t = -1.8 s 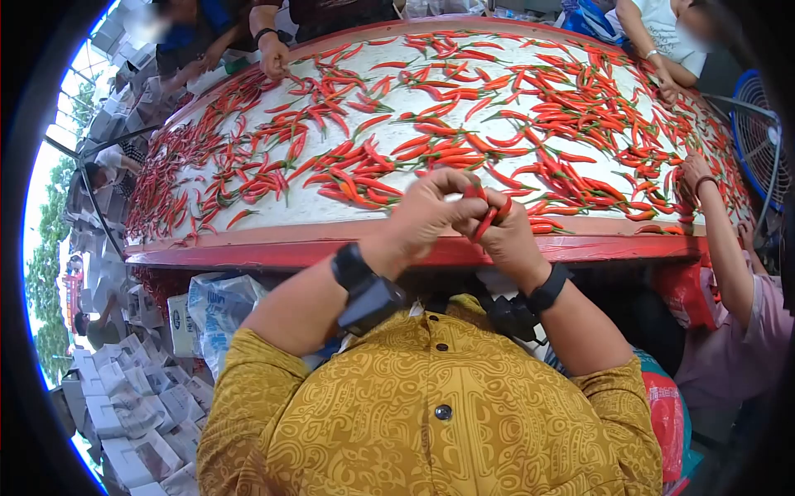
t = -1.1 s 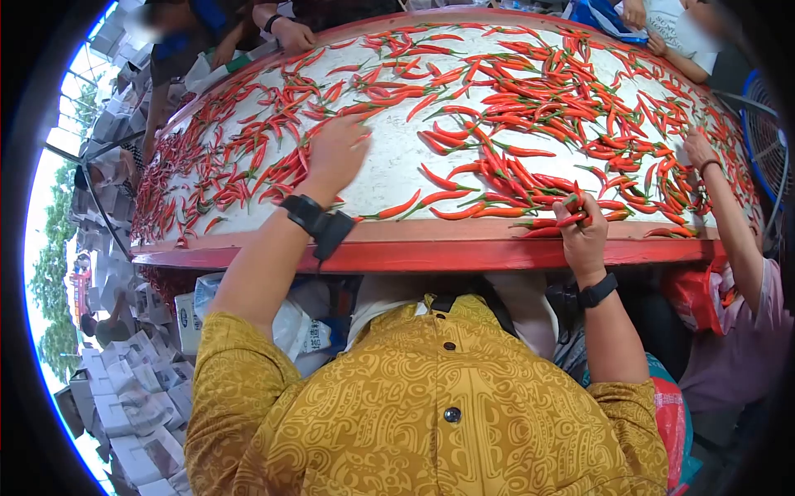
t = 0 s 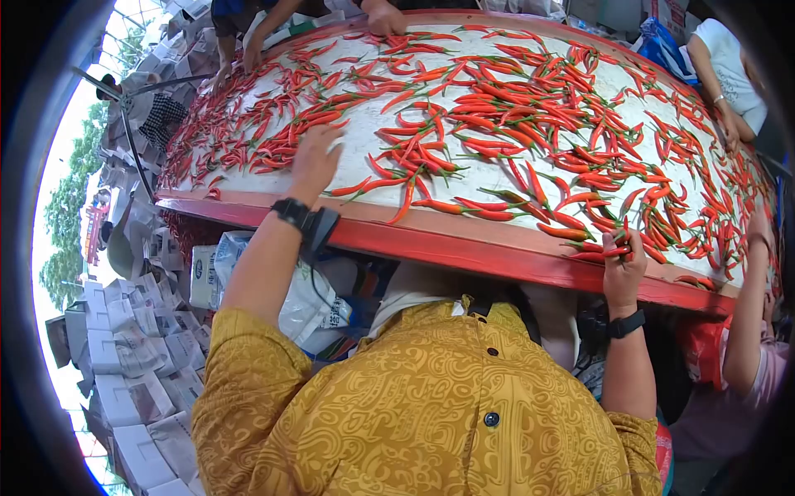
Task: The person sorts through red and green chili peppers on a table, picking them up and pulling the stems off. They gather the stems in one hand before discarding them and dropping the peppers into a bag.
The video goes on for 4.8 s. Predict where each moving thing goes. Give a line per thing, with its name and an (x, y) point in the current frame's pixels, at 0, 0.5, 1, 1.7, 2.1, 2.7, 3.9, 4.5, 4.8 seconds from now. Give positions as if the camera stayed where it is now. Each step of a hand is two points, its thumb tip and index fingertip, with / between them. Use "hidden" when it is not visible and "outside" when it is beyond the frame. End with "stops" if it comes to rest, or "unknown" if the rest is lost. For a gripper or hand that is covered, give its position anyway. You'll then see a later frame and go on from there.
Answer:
large handful of red chili peppers: (619, 246) (662, 254) (679, 259) (718, 274) (734, 279) (744, 283) (761, 290) (769, 292) (771, 295)
left hand: (341, 149)/(341, 132) (383, 127)/(381, 120) (655, 273)/(657, 259) (588, 167)/(583, 154) (631, 158)/(618, 148) (731, 293)/(743, 264) (731, 211)/(734, 196) (747, 248)/(752, 233) (739, 254)/(742, 234)
right hand: (607, 234)/(614, 241) (651, 243)/(656, 250) (663, 254)/(662, 251) (711, 267)/(714, 270) (728, 271)/(729, 273) (742, 282)/(737, 276) (758, 287)/(759, 284) (766, 290)/(768, 287) (769, 291)/(770, 289)

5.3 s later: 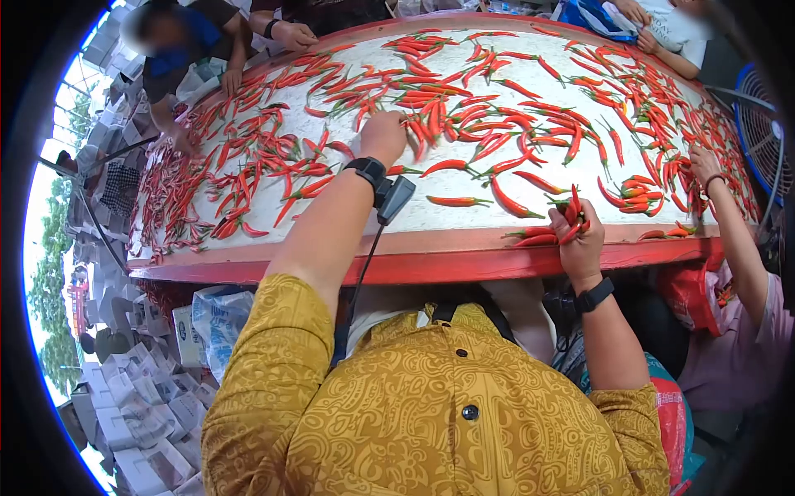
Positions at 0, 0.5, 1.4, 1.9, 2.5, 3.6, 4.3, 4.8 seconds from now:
large handful of red chili peppers: (573, 216) (592, 207) (658, 214) (686, 200) (717, 207) (734, 213) (738, 178) (749, 183)
cluster of red chilies with green stems: (636, 195) (636, 195) (636, 195) (636, 195) (635, 190) (668, 183) stops
left hand: (403, 129)/(398, 124) (546, 177)/(543, 172) (451, 128)/(442, 124) (620, 150)/(609, 146) (672, 203)/(671, 193) (669, 136)/(665, 119) (713, 194)/(710, 187) (756, 200)/(745, 176)
right hand: (553, 210)/(564, 211) (583, 191)/(576, 184) (648, 211)/(652, 192) (677, 196)/(674, 185) (711, 202)/(708, 195) (730, 214)/(732, 205) (735, 175)/(737, 173) (748, 187)/(748, 176)

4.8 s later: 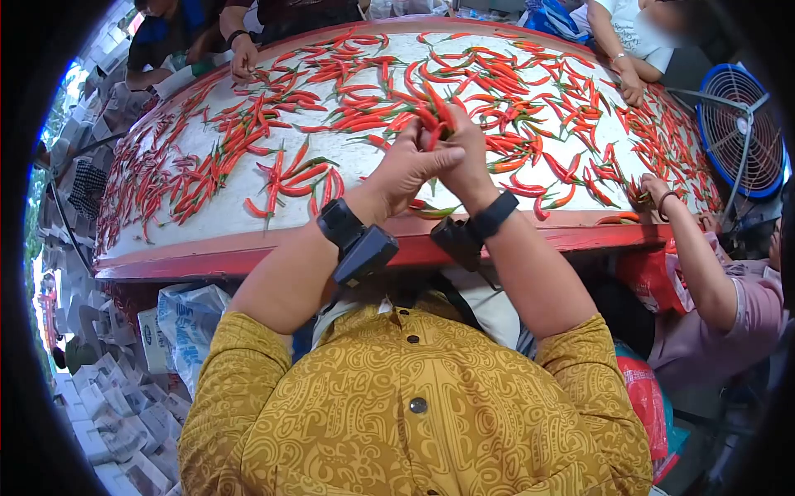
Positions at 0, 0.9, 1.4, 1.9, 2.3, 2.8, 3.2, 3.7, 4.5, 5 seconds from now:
small handful of red chili peppers: hidden hidden (575, 209) (618, 171) (642, 158) (653, 146) (643, 157) (661, 157) (689, 167) (694, 171)
left hand: (457, 151)/(442, 114) (238, 288)/(244, 292) (294, 261)/(272, 239) (583, 196)/(579, 178) (593, 181)/(592, 168) (605, 170)/(605, 167) (602, 158)/(600, 156) (639, 170)/(638, 156) (641, 171)/(644, 153) (639, 162)/(636, 154)
right hand: (418, 133)/(429, 110) (511, 219)/(495, 165) (588, 203)/(584, 194) (624, 158)/(617, 165) (649, 148)/(644, 146) (657, 131)/(654, 130) (647, 144)/(641, 134) (667, 146)/(664, 143) (694, 154)/(693, 152) (699, 159)/(697, 156)

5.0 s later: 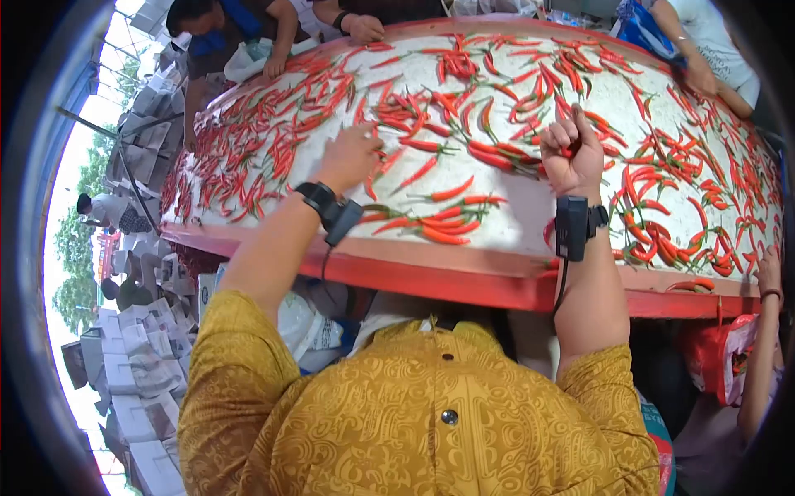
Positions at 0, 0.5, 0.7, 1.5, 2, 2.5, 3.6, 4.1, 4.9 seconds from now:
small handful of red chili peppers: (569, 148) (623, 160) (662, 165) (677, 195) (709, 199) (722, 211) (751, 235) (763, 237) (778, 235)
left hand: (374, 156)/(377, 144) (383, 214)/(385, 201) (400, 188)/(402, 169) (613, 205)/(606, 197) (599, 133)/(594, 116) (565, 171)/(551, 160) (606, 184)/(598, 178) (763, 243)/(760, 238) (738, 193)/(735, 183)
right hand: (582, 113)/(575, 107) (632, 132)/(618, 120) (678, 139)/(669, 125) (681, 165)/(669, 153) (712, 180)/(705, 173) (724, 190)/(720, 180) (752, 214)/(748, 209) (767, 225)/(761, 224) (784, 222)/(780, 213)

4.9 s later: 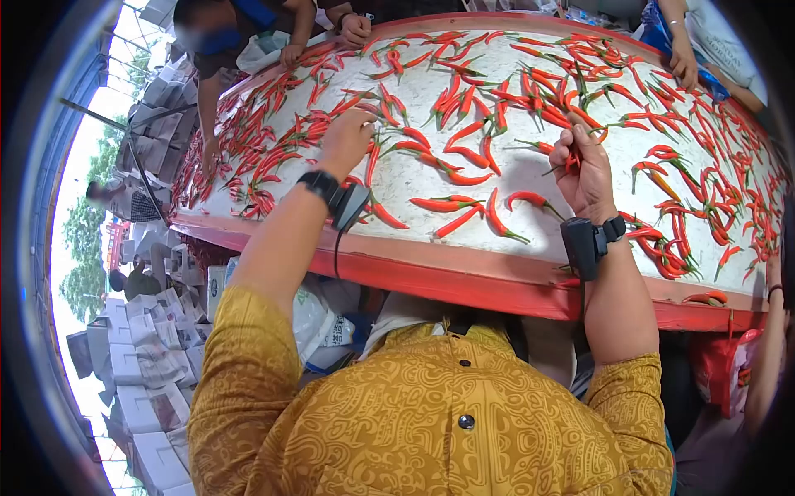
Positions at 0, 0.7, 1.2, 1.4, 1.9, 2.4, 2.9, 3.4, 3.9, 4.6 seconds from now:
small handful of red chili peppers: (573, 159) (609, 192) (680, 195) (689, 202) (709, 219) (751, 210) (762, 228) (770, 235) (778, 242) hidden
left hand: (373, 127)/(373, 117) (581, 172)/(577, 163) (520, 83)/(505, 76) (504, 94)/(491, 90) (692, 187)/(687, 177) (684, 216)/(687, 195) (680, 235)/(682, 220) (705, 270)/(708, 247) (724, 217)/(721, 196) (750, 235)/(749, 223)
right hand: (582, 125)/(570, 114) (608, 163)/(597, 151) (685, 166)/(678, 157) (689, 174)/(683, 163) (713, 197)/(701, 190) (757, 194)/(754, 192) (771, 213)/(770, 209) (779, 219)/(776, 215) (785, 227)/(782, 223) unknown

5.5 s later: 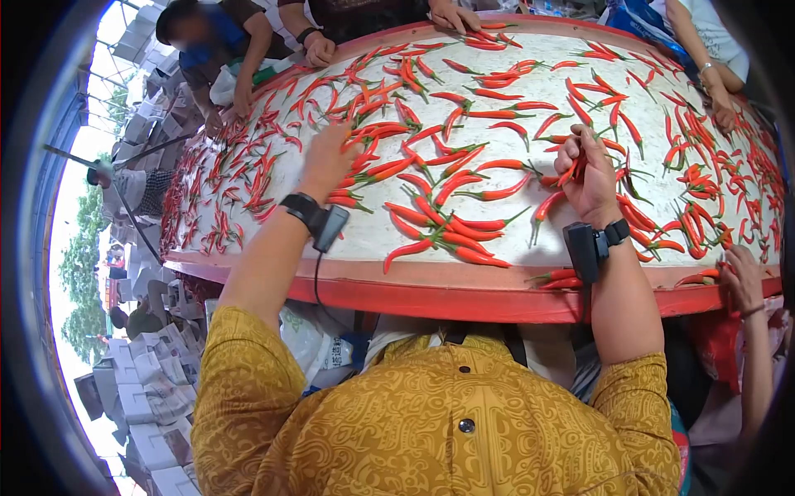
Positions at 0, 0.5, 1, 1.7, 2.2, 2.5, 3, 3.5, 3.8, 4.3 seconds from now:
small handful of red chili peppers: (574, 166) (632, 171) (673, 177) (721, 186) (753, 204) (763, 207) (773, 208) (781, 212) (782, 214) hidden
left hand: (353, 144)/(353, 125) (432, 181)/(432, 151) (432, 203)/(432, 180) (604, 197)/(614, 177) (612, 156)/(604, 140) (711, 218)/(716, 189) (735, 246)/(743, 227) (748, 245)/(749, 243) (736, 182)/(737, 163) (762, 221)/(765, 206)
right hand: (588, 130)/(572, 128) (647, 137)/(634, 133) (686, 148)/(674, 142) (731, 162)/(724, 158) (763, 180)/(761, 175) (772, 185)/(772, 183) unknown

